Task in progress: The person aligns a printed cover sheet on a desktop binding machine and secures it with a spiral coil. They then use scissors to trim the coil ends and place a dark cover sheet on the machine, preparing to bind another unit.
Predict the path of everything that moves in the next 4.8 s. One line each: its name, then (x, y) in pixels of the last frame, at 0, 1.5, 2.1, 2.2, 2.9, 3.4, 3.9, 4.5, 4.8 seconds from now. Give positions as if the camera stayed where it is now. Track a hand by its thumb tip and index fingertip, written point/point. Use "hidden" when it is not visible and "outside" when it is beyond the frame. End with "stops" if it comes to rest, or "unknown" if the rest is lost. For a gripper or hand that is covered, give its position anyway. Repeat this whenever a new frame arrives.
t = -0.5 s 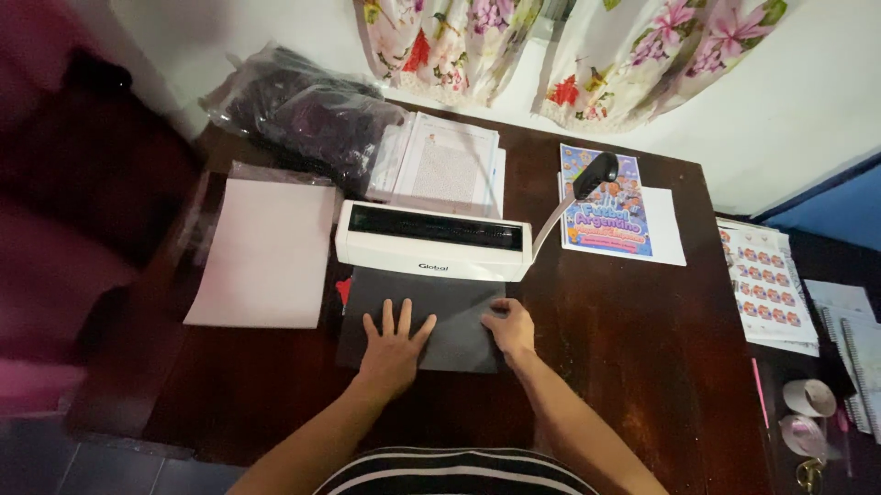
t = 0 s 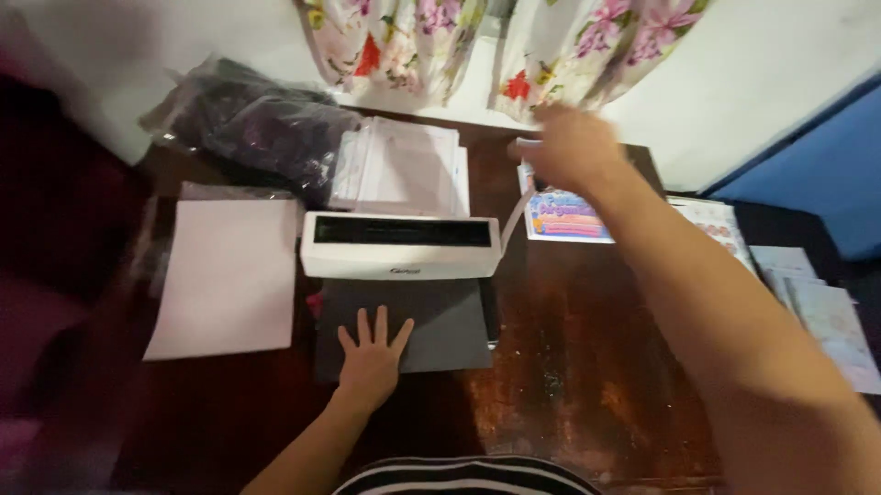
binding machine lever with black grip: (540, 182) (548, 345) (552, 270) (559, 235) (540, 182) stops
translucent plastic cover sheet: (405, 326) (415, 329) (411, 327) (411, 328) (413, 337) (639, 304) (711, 309) (539, 317) (538, 340)
black plastic cover sheet: (405, 329) (416, 331) (412, 331) (412, 331) (413, 341) (649, 314) (727, 322) (805, 329) (644, 355)
left hand: (392, 357)/(408, 319) (408, 369)/(424, 323) (400, 360)/(415, 320) (397, 360)/(414, 320) (404, 375)/(421, 334) (635, 387)/(636, 311) (712, 392)/(703, 315) (497, 321)/(494, 308) (502, 337)/(486, 317)
right hand: (524, 149)/(546, 129) (538, 367)/(554, 334) (561, 282)/(556, 262) (569, 221)/(562, 215) (528, 399)/(534, 386) (628, 370)/(624, 328) (716, 358)/(693, 326) (860, 350)/(856, 338) (693, 342)/(694, 337)

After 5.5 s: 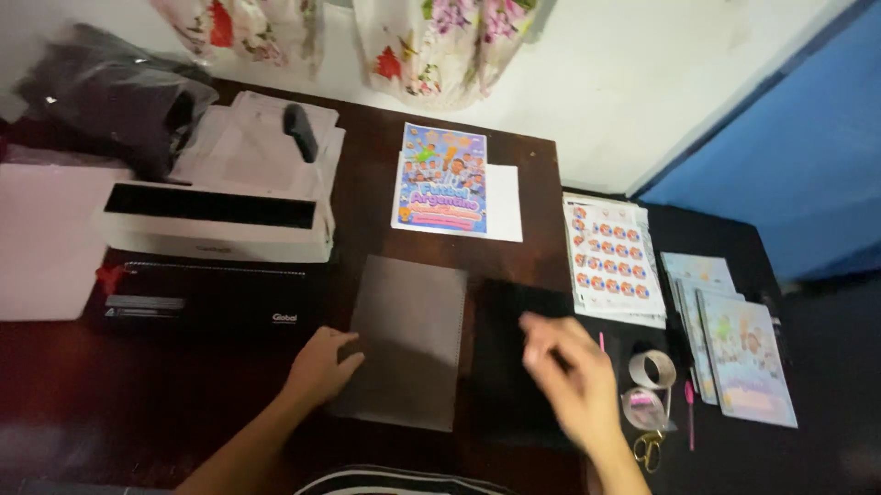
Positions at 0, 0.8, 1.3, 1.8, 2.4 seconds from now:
colorful Futbol Argentino printed cover: (443, 180) (443, 180) (452, 185) (401, 164) (237, 329)
right hand: (543, 328)/(563, 311) (414, 243)/(419, 222) (430, 248)/(429, 233) (408, 207)/(412, 203) (274, 329)/(273, 313)

